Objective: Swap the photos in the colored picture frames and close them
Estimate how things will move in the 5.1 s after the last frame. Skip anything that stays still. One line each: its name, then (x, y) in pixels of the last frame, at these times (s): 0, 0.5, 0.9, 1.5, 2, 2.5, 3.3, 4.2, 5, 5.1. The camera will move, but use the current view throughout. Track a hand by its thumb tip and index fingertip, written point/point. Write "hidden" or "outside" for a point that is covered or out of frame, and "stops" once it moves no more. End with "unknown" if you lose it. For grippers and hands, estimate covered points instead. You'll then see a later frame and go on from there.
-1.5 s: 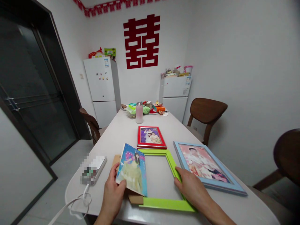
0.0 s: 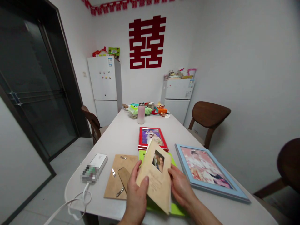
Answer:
photo of woman in yellow dress with paper insert: (155, 175) (162, 177) (162, 179) (161, 180) (161, 180) hidden hidden hidden hidden hidden
brown backing board with stand: (122, 177) (122, 177) (122, 177) (122, 175) (153, 174) (160, 176) (161, 176) (161, 176) (161, 178) (161, 179)
left hand: (146, 174)/(141, 161) (152, 199)/(149, 178) (146, 202)/(146, 179) (116, 197)/(117, 176) (149, 199)/(147, 177) (156, 198)/(154, 185) (164, 214)/(158, 189) (160, 214)/(157, 191) (162, 222)/(156, 190) (164, 223)/(157, 191)
right hand: (166, 168)/(161, 160) (171, 164)/(164, 159) (168, 167)/(170, 166) (129, 190)/(125, 172) (169, 192)/(158, 177) (170, 194)/(164, 181) (170, 185)/(162, 177) (151, 178)/(148, 177) (153, 155)/(154, 157) (153, 154)/(154, 156)

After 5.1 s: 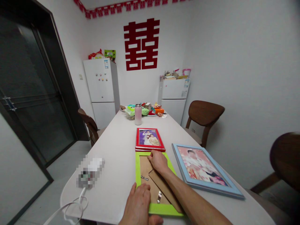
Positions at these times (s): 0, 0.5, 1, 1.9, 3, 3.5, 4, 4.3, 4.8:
green picture frame: (157, 182) (164, 170) (195, 161) (206, 165) (202, 167) stops
photo of woman in yellow dress with paper insert: hidden hidden (194, 160) (205, 163) (202, 165) stops
brown backing board with stand: (157, 180) (162, 168) hidden hidden hidden hidden hidden hidden hidden
red picture frame: (150, 138) (150, 138) (150, 138) (150, 138) (159, 189) (157, 188) stops
left hand: outside/(154, 192) (170, 201)/(164, 196) (196, 174)/(180, 154) (157, 149)/(155, 144) (143, 182)/(136, 164) (136, 186)/(133, 167) stops
right hand: (150, 155)/(151, 157) (183, 167)/(173, 164) (205, 160)/(202, 153) (180, 158)/(176, 151) (156, 220)/(140, 200) outside/(137, 201) (168, 180)/(165, 182) (163, 174)/(160, 176) (140, 175)/(140, 177)

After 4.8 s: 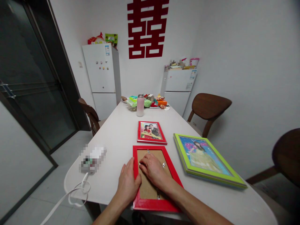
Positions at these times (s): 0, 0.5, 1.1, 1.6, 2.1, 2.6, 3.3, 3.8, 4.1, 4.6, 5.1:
red picture frame: (157, 176) (158, 177) (162, 176) (161, 177) (164, 178) (163, 178) (167, 176) (161, 172) (161, 172) (158, 174) (159, 175)
purple wedding photo with paper insert: hidden hidden hidden hidden (164, 174) (164, 174) (163, 173) (147, 161) (135, 149) (123, 159) (135, 165)
brown backing board with stand: (156, 174) (157, 174) (160, 174) (160, 174) (141, 168) (121, 171) (118, 173) stops
left hand: (137, 175)/(135, 158) (138, 174)/(136, 158) (141, 174)/(140, 157) (143, 174)/(139, 158) (130, 158)/(130, 164) (113, 161)/(113, 158) (162, 190)/(154, 162) (152, 177)/(159, 162) (126, 158)/(130, 150) (110, 162)/(106, 157) (125, 166)/(126, 163)
right hand: (142, 163)/(141, 166) (157, 191)/(153, 189) (154, 156)/(152, 150) (167, 184)/(163, 171) (166, 176)/(162, 166) (181, 179)/(178, 164) (179, 171)/(181, 155) (171, 165)/(174, 149) (173, 164)/(174, 151) (175, 173)/(171, 164) (156, 171)/(154, 162)

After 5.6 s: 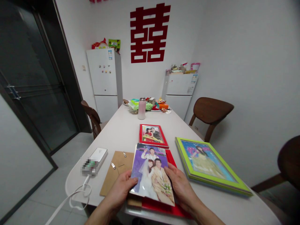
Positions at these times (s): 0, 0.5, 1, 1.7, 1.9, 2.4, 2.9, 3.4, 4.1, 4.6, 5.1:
purple wedding photo with paper insert: (151, 174) (163, 173) (170, 176) (160, 173) (160, 174) (159, 173) (160, 175) (160, 175) hidden hidden hidden
brown backing board with stand: (120, 174) (120, 174) (120, 174) (120, 174) (120, 174) (120, 175) (121, 168) (155, 174) (158, 174) stops
left hand: (144, 178)/(146, 175) (152, 180)/(154, 168) (168, 196)/(168, 186) (149, 199)/(147, 180) (151, 199)/(148, 180) (117, 203)/(116, 176) (116, 188)/(115, 168) (150, 192)/(146, 169) (161, 216)/(152, 180) (158, 218)/(152, 197) (158, 218)/(151, 196)

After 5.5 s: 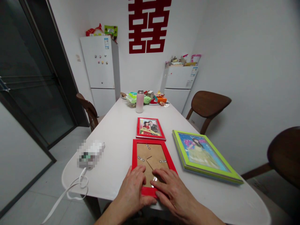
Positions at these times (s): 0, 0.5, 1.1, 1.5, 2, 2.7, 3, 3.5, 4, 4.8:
red picture frame: (154, 166) (154, 167) (155, 168) (156, 169) (174, 154) (209, 146) (206, 149) stops
brown backing board with stand: (154, 164) (154, 165) (154, 166) (155, 167) (169, 152) hidden hidden hidden hidden hidden
red picture frame with couple photo: (150, 128) (150, 128) (150, 128) (150, 128) (150, 128) (150, 128) (150, 128) (150, 132) (152, 168) (151, 168)
left hand: (154, 205)/(147, 185) (151, 204)/(146, 187) (152, 205)/(146, 189) (156, 206)/(150, 183) (166, 183)/(162, 182) (198, 160)/(194, 152) (188, 159)/(181, 151) (156, 152)/(151, 141) (162, 214)/(162, 188) (169, 211)/(165, 185)
right hand: (159, 192)/(150, 185) (143, 160)/(139, 160) (149, 146)/(149, 148) (149, 143)/(150, 147) (167, 160)/(159, 162) (219, 143)/(215, 137) (218, 146)/(214, 143) (172, 163)/(165, 153) (172, 168)/(167, 158) (178, 159)/(176, 148)

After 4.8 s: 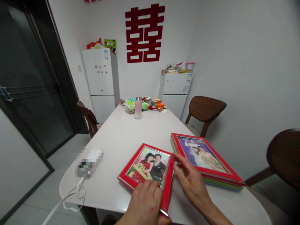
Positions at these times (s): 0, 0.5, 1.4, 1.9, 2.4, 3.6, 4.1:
red picture frame with couple photo: (149, 174) (133, 159) (147, 168) (148, 170) (147, 169) (150, 170) (151, 171)
brown backing board with stand: hidden (134, 158) (146, 167) (146, 168) (145, 167) (148, 168) (148, 163)
left hand: (167, 219)/(163, 192) (119, 162)/(117, 150) (130, 183)/(126, 168) (130, 176)/(129, 162) (130, 176)/(129, 163) (131, 177)/(131, 163) (136, 172)/(133, 162)
right hand: (174, 165)/(172, 153) (148, 172)/(144, 160) (157, 172)/(153, 165) (156, 163)/(152, 160) (143, 181)/(141, 181) (146, 159)/(145, 152) (154, 170)/(151, 162)

